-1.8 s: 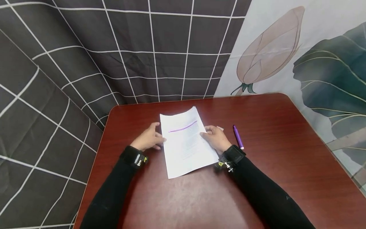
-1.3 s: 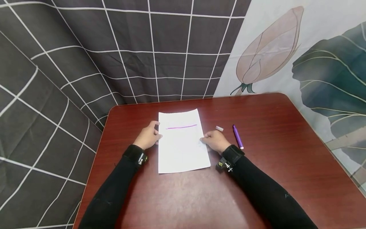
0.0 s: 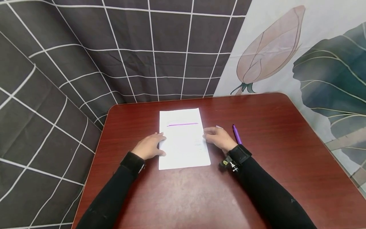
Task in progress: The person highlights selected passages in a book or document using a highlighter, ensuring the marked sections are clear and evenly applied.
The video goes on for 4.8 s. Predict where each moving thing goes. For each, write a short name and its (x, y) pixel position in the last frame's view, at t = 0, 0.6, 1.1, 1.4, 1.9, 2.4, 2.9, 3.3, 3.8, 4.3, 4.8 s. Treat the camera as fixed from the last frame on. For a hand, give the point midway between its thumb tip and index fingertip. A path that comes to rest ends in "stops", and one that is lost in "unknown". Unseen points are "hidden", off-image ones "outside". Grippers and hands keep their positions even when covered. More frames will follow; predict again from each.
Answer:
purple highlighter: (237, 135) (237, 135) (237, 135) (237, 135) (237, 135) (238, 136) (238, 137) (234, 132) (206, 130) (201, 134) (202, 133)
translucent highlighter cap: (219, 127) (219, 127) (219, 129) (210, 131) (194, 138) hidden hidden hidden (183, 128) stops
left hand: (167, 145) (185, 135) (187, 138) (190, 136) (196, 138) (194, 138) (192, 137) (190, 135) (188, 129) stops
right hand: (206, 133) (224, 129) (222, 131) (213, 133) (197, 140) (217, 130) (240, 134) (238, 136) (208, 132) (203, 135) (203, 135)

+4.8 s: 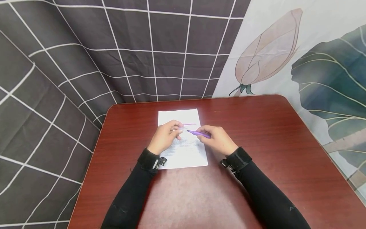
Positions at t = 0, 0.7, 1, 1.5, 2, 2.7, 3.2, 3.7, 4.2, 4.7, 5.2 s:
translucent highlighter cap: (181, 128) (182, 128) (178, 126) (175, 124) (174, 123) (181, 127) (183, 130) stops
left hand: (184, 130) (184, 129) (181, 125) (182, 126) (179, 122) (182, 126) (185, 130) (185, 132) (186, 134) (184, 134) (186, 131)

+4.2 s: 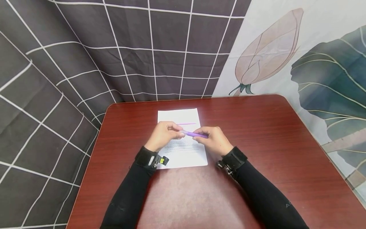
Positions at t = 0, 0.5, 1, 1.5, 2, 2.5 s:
purple highlighter: (196, 135) (193, 136) (193, 137) (198, 138) (212, 132) (211, 131)
translucent highlighter cap: (184, 132) (182, 132) (184, 131) (193, 130) (209, 120) (208, 120)
left hand: (186, 134) (184, 133) (186, 131) (187, 129) (172, 126) (159, 130)
right hand: (196, 138) (195, 138) (196, 141) (201, 140) (214, 131) (212, 131)

